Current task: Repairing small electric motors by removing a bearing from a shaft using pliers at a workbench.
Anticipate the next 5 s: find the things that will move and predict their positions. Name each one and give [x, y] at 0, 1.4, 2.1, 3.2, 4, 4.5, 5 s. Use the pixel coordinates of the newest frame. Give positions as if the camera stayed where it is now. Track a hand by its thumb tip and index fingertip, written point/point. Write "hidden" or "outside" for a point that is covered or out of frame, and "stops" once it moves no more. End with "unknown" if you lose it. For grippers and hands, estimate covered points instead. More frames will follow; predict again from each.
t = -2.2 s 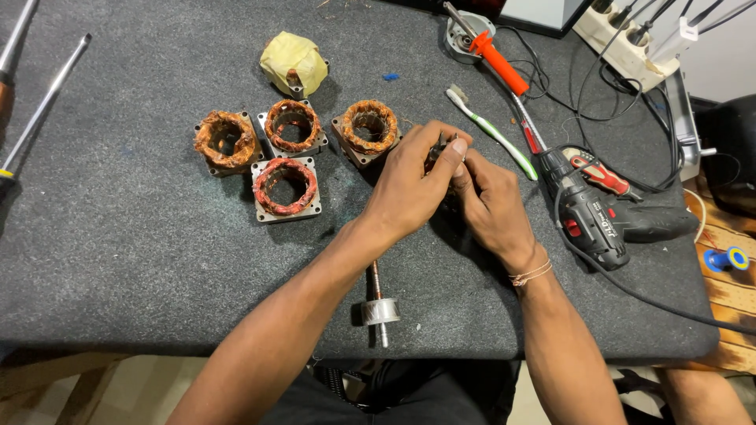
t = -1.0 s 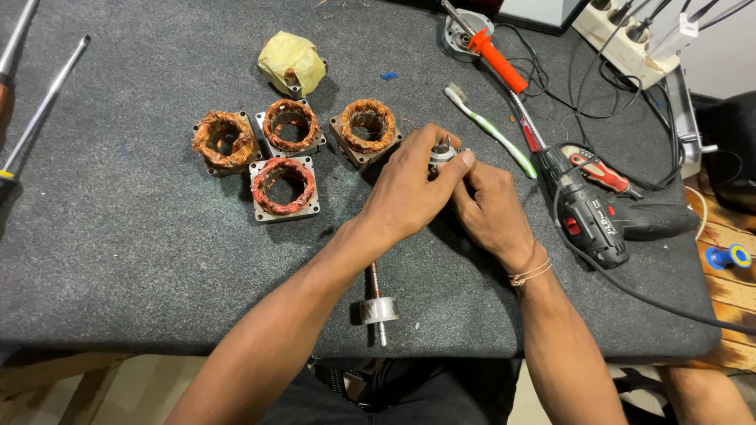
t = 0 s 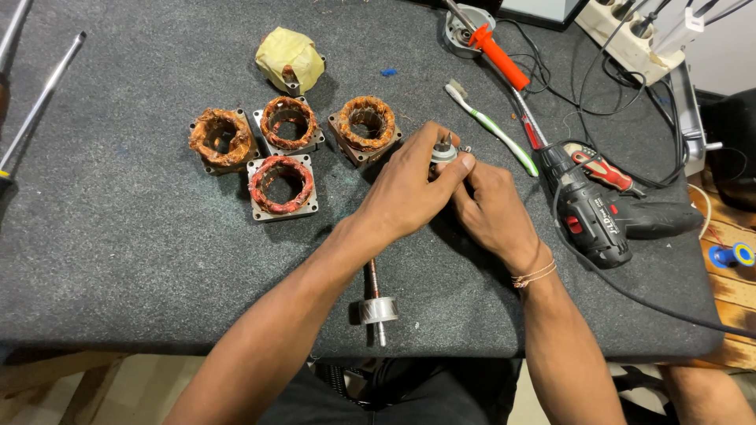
small round metal bearing cap: [443, 153] [448, 159] [444, 156] [462, 142] stops
orange-handled pliers: [450, 171] [455, 164] [450, 163] [465, 164] [462, 164] [463, 175] [461, 174]
left hand: [466, 159]/[455, 144] [466, 162]/[458, 151] [468, 160]/[458, 150] [473, 162]/[481, 129] [462, 148]/[478, 135] [469, 144]/[478, 130] [465, 141]/[472, 138]
right hand: [442, 167]/[450, 190] [447, 182]/[462, 195] [450, 177]/[460, 194] [478, 153]/[473, 183] [476, 148]/[472, 184] [480, 144]/[467, 164] [475, 140]/[465, 162]

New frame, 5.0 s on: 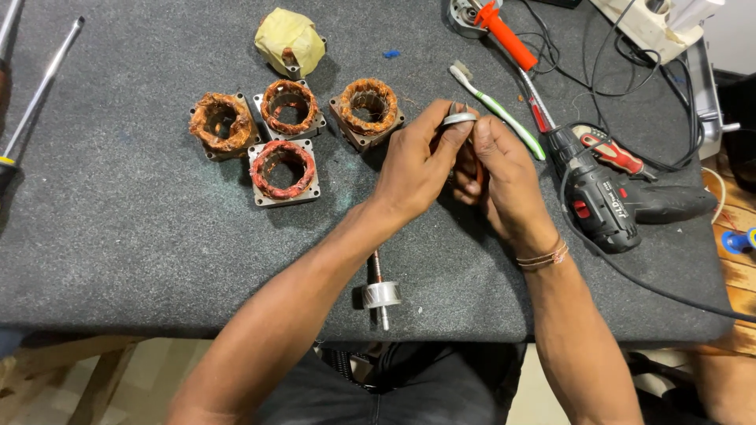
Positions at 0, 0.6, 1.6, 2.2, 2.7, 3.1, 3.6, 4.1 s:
small round metal bearing cap: [459, 119] [459, 116] [436, 112] [426, 125] [429, 148] [433, 148] [447, 137] [455, 139]
orange-handled pliers: [463, 156] [459, 156] [456, 141] [457, 145] [458, 146] [462, 143] [469, 135] [464, 131]
left hand: [467, 121]/[475, 118] [459, 110]/[469, 104] [441, 112]/[454, 98] [429, 128]/[449, 110] [433, 151]/[452, 131] [435, 155]/[456, 126] [444, 135]/[462, 111] [458, 139]/[466, 127]
right hand: [477, 120]/[467, 144] [484, 117]/[475, 125] [465, 129]/[462, 109] [457, 130]/[458, 103] [461, 127]/[459, 104] [469, 120]/[464, 102] [477, 112]/[471, 92] [473, 116]/[464, 108]

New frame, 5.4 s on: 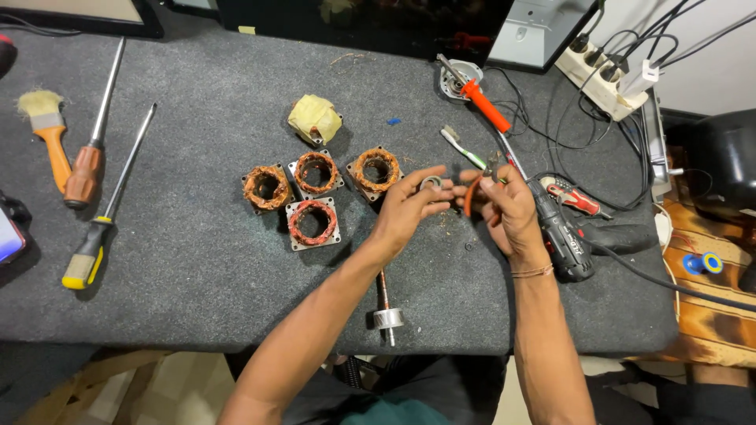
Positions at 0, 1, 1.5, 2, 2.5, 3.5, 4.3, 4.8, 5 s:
small round metal bearing cap: [431, 185] [437, 198] [438, 200] [439, 200] [428, 213] [427, 211] [429, 194] [432, 191] [434, 189]
orange-handled pliers: [484, 184] [461, 213] [474, 204] [462, 211] [453, 218] [453, 210] [469, 194] [464, 199] [462, 202]
right hand: [480, 180]/[486, 180] [453, 221]/[458, 217] [464, 213]/[471, 209] [453, 220]/[455, 215] [442, 225]/[447, 219] [436, 215]/[447, 215] [449, 195]/[458, 196] [450, 199]/[460, 200] [448, 202]/[457, 202]

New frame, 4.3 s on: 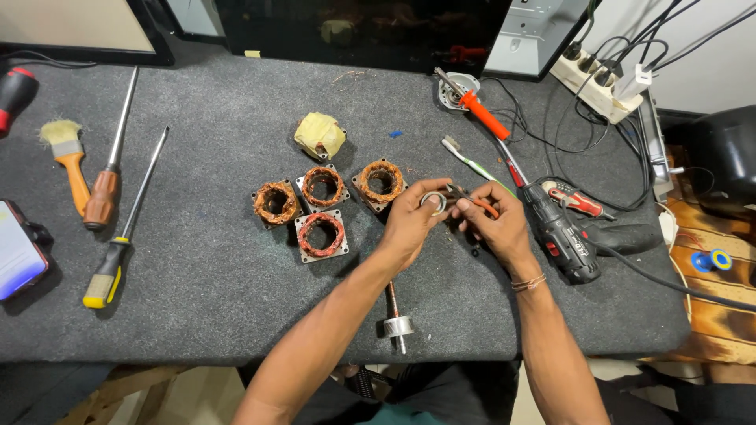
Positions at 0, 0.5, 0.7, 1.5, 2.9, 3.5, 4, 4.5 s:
orange-handled pliers: [472, 202] [468, 207] [466, 210] [465, 218] stops
left hand: [440, 199]/[449, 179] [435, 195]/[449, 183] [441, 195]/[455, 181] [437, 197]/[452, 183] [450, 198]/[463, 192] stops
right hand: [454, 204]/[462, 204] [454, 208]/[464, 208] [453, 210]/[462, 210] [448, 225]/[456, 222] stops

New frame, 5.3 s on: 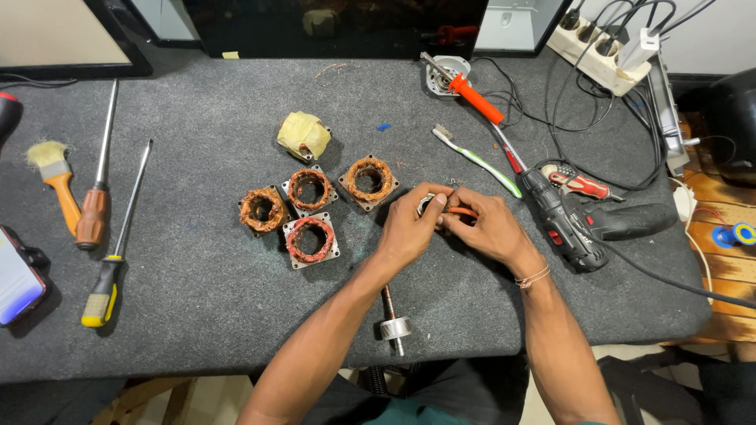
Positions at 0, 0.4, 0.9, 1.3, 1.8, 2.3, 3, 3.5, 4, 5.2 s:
right hand: [443, 219]/[452, 216] [443, 220]/[452, 215] [443, 220]/[452, 215] [444, 220]/[453, 215] [443, 220]/[453, 215] [445, 221]/[452, 215] [444, 221]/[452, 215] [441, 221]/[446, 216] [441, 211]/[444, 211] [450, 210]/[450, 199]

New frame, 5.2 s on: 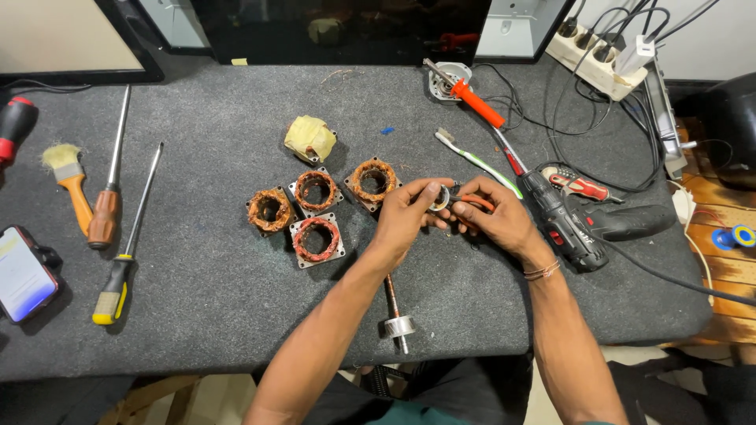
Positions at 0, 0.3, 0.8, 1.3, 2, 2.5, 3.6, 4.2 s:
small round metal bearing cap: [438, 198] [444, 203] [436, 196] [436, 196] [441, 202] [448, 195] [456, 194] [455, 195]
orange-handled pliers: [469, 202] [469, 210] [473, 204] [468, 211] [469, 213] [473, 207] [469, 220] [468, 221]
left hand: [438, 185]/[450, 182] [446, 189]/[454, 183] [432, 184]/[441, 179] [428, 182]/[442, 178] [447, 197]/[460, 182] [451, 193]/[454, 192] [458, 201]/[456, 200] [456, 201]/[455, 201]
right hand: [454, 210]/[453, 200] [453, 216]/[451, 196] [461, 205]/[460, 188] [456, 211]/[454, 198] [456, 205]/[456, 194] [464, 191]/[466, 181] [457, 198]/[458, 193] [458, 198]/[459, 192]

